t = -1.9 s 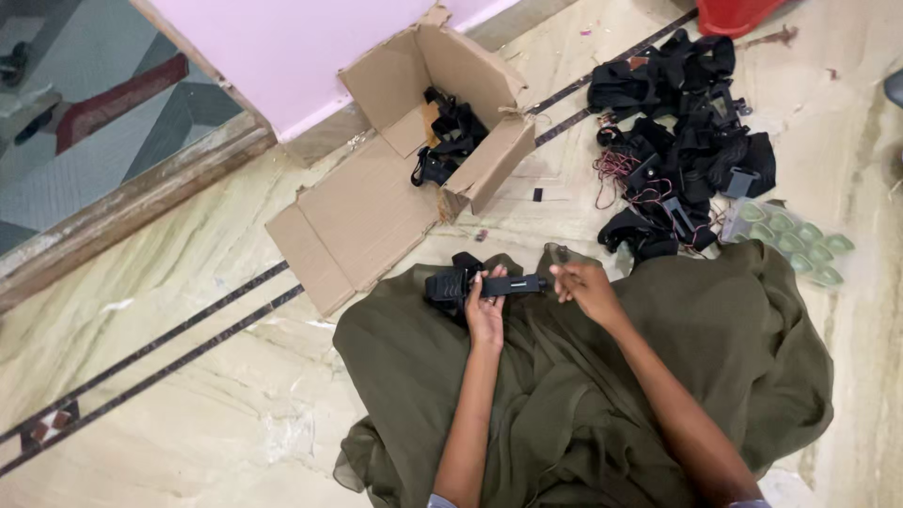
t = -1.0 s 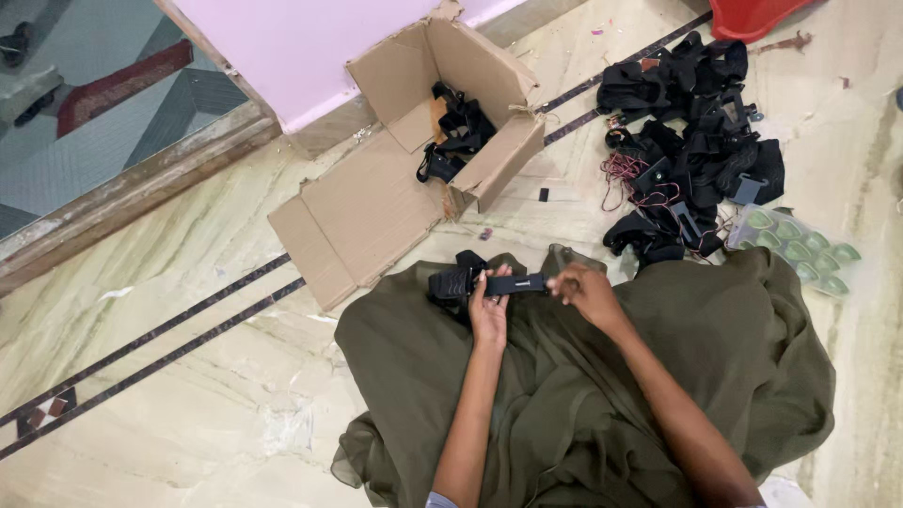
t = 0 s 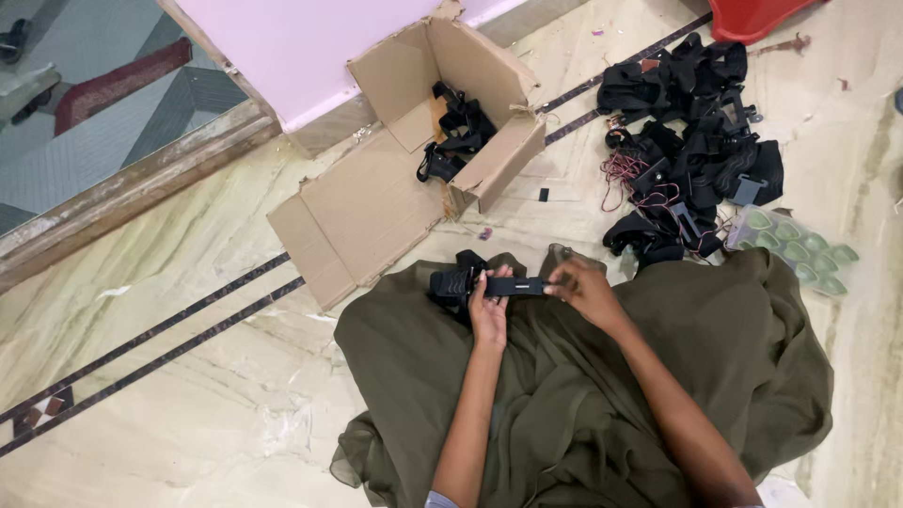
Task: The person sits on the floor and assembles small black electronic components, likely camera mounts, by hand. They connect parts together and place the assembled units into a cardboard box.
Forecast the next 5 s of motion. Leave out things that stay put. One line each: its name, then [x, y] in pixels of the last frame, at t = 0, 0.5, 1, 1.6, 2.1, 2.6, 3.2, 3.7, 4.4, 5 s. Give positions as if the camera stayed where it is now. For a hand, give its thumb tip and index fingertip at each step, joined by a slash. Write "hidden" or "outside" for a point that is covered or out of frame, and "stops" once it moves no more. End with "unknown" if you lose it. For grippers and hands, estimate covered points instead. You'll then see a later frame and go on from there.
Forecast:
right hand: [549, 288]/[556, 280] [564, 268]/[557, 270] [546, 290]/[553, 284] [550, 284]/[555, 281] [548, 292]/[552, 286] [539, 287]/[547, 282] [547, 282]/[551, 277] [541, 293]/[551, 286] [542, 282]/[547, 284] [540, 281]/[550, 287]

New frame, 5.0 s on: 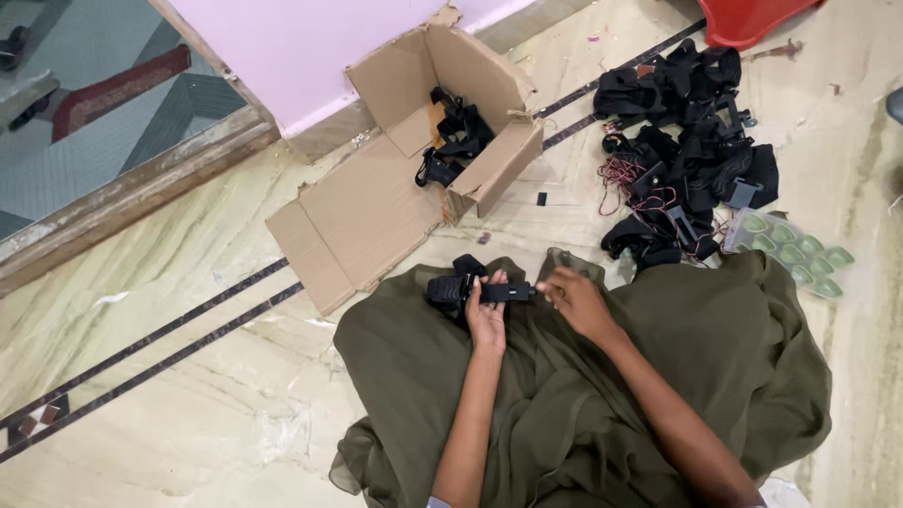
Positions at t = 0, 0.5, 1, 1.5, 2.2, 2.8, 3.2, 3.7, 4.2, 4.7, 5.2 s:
left hand: [474, 284]/[485, 279] [474, 285]/[485, 280] [474, 285]/[486, 281] [473, 285]/[484, 281] [470, 285]/[484, 281] [471, 284]/[484, 279] [474, 282]/[487, 279] [476, 281]/[490, 278] [471, 282]/[487, 276] [500, 284]/[493, 269] [511, 286]/[490, 261]
right hand: [538, 285]/[548, 291] [535, 305]/[537, 286] [535, 286]/[540, 294] [534, 302]/[536, 291] [529, 304]/[535, 299] [545, 295]/[547, 314] [635, 506]/[605, 506] [620, 488]/[604, 481] [517, 315]/[519, 300] [540, 304]/[538, 291] [539, 286]/[549, 294]

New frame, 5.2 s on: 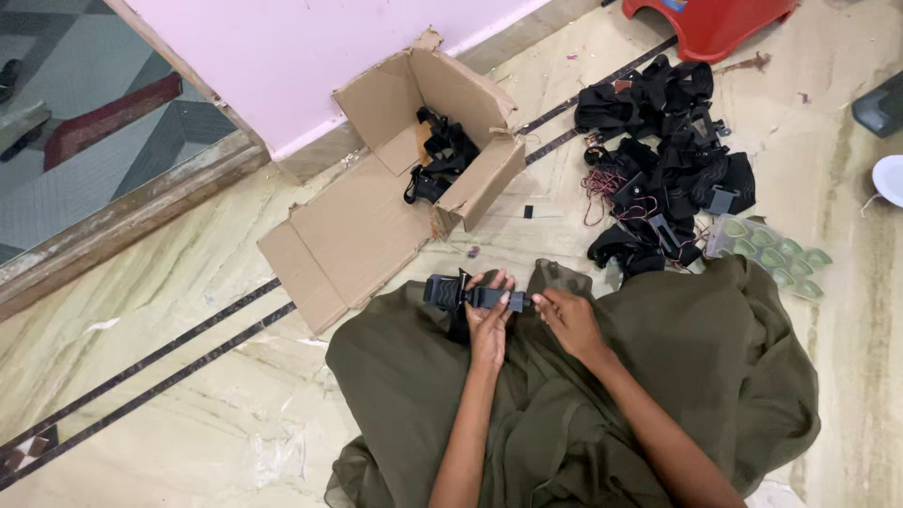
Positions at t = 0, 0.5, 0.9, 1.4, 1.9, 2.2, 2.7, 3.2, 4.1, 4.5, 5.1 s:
black head strap with phone mount: [467, 296] [468, 296] [468, 297] [467, 298] [466, 298] [469, 297] [469, 297] [478, 298] [487, 299] [504, 289] [549, 277]
left hand: [504, 298]/[483, 275] [503, 297]/[480, 276] [503, 296]/[483, 277] [503, 297]/[483, 279] [499, 298]/[484, 282] [505, 297]/[487, 281] [500, 295]/[490, 282] [488, 293]/[498, 281] [510, 296]/[508, 283] [518, 298]/[527, 293] [537, 310]/[480, 270]
right hand: [532, 297]/[542, 305] [529, 305]/[534, 299] [532, 300]/[531, 318] [534, 299]/[521, 301] [530, 305]/[528, 296] [528, 304]/[535, 308] [522, 299]/[529, 305] [539, 290]/[541, 302] [541, 287]/[540, 274] [569, 281]/[565, 286] [606, 273]/[598, 276]

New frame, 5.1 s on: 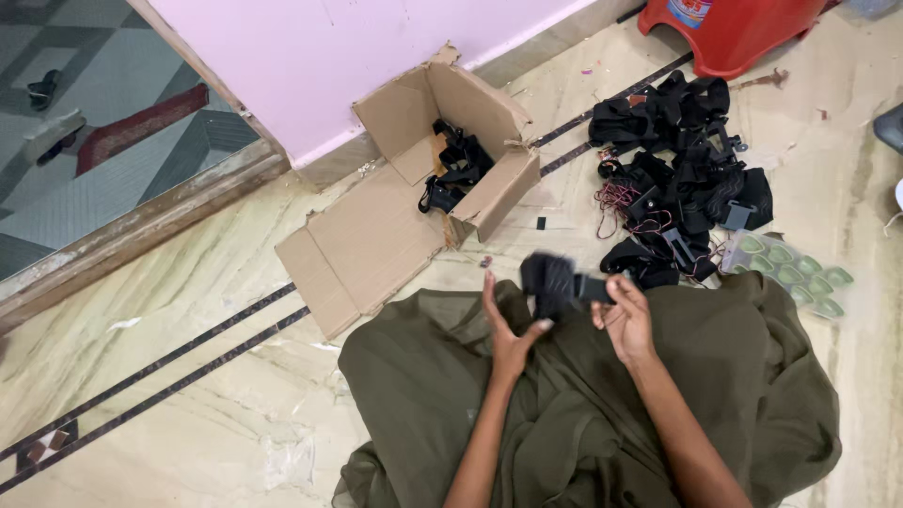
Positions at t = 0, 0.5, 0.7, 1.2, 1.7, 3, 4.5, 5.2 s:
black head strap with phone mount: [557, 286] [528, 305] [509, 306] [513, 304] [560, 282] [458, 155] stops
black elastic strap bundle: [635, 262] [635, 262] [635, 262] [635, 262] [635, 262] [635, 262] [623, 247] [581, 261]
left hand: [544, 319]/[489, 278] [514, 309]/[524, 297] [500, 305]/[529, 296] [524, 311]/[528, 293] [534, 320]/[545, 308] [554, 334]/[542, 323] [562, 336]/[558, 332] [568, 335]/[563, 332]
right hand: [614, 283]/[606, 286] [570, 298]/[561, 304] [539, 314]/[539, 321] [521, 347]/[526, 303] [559, 316]/[568, 298] [579, 287]/[583, 276] [617, 265]/[660, 229] [619, 240]/[626, 222]

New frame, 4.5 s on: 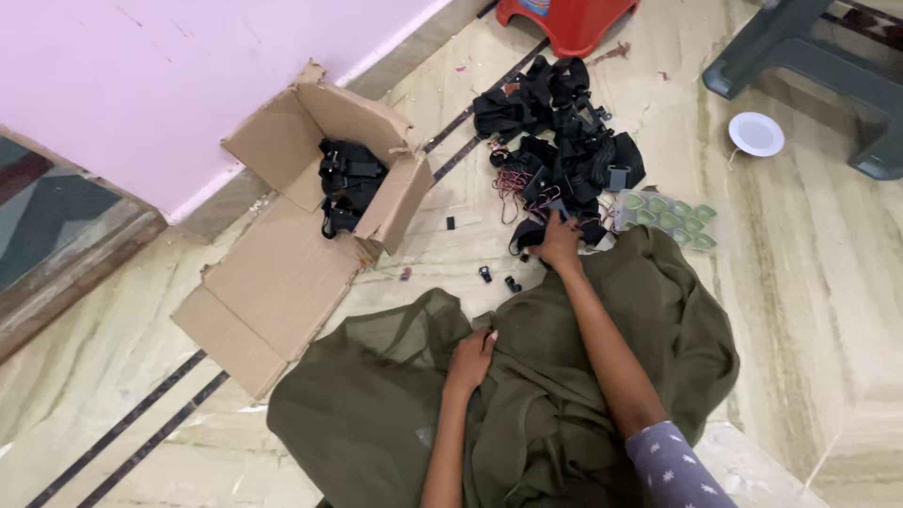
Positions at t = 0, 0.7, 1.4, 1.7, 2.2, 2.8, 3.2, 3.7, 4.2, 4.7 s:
black phone clamp: [559, 212] [559, 212] [490, 232] [501, 205] [468, 302] [461, 304] [457, 309] [447, 318] stops
black elastic strap bundle: [531, 236] [493, 258] [493, 258] [493, 258] [493, 258] [493, 258] [493, 258] [481, 262] [463, 275] [463, 275]
tangled red and black cord: [512, 183] [512, 183] [512, 183] [512, 183] [512, 183] [512, 183] [512, 183] [512, 183] [512, 183] [490, 177]
left hand: [493, 334]/[490, 330] [498, 332]/[494, 330] [490, 326]/[490, 324] [488, 327]/[490, 323] [448, 312]/[446, 302] [438, 313]/[441, 308] [430, 317]/[447, 326] [430, 317]/[434, 315] [423, 316]/[436, 321] [427, 318]/[426, 319]
right hand: [529, 253]/[559, 212] [523, 231]/[525, 213] [509, 241]/[508, 223] [524, 203]/[521, 198] [483, 276]/[473, 282] [485, 275]/[478, 285] [482, 279]/[475, 283] [490, 272]/[490, 236] [505, 225]/[509, 203] [520, 212]/[510, 198]

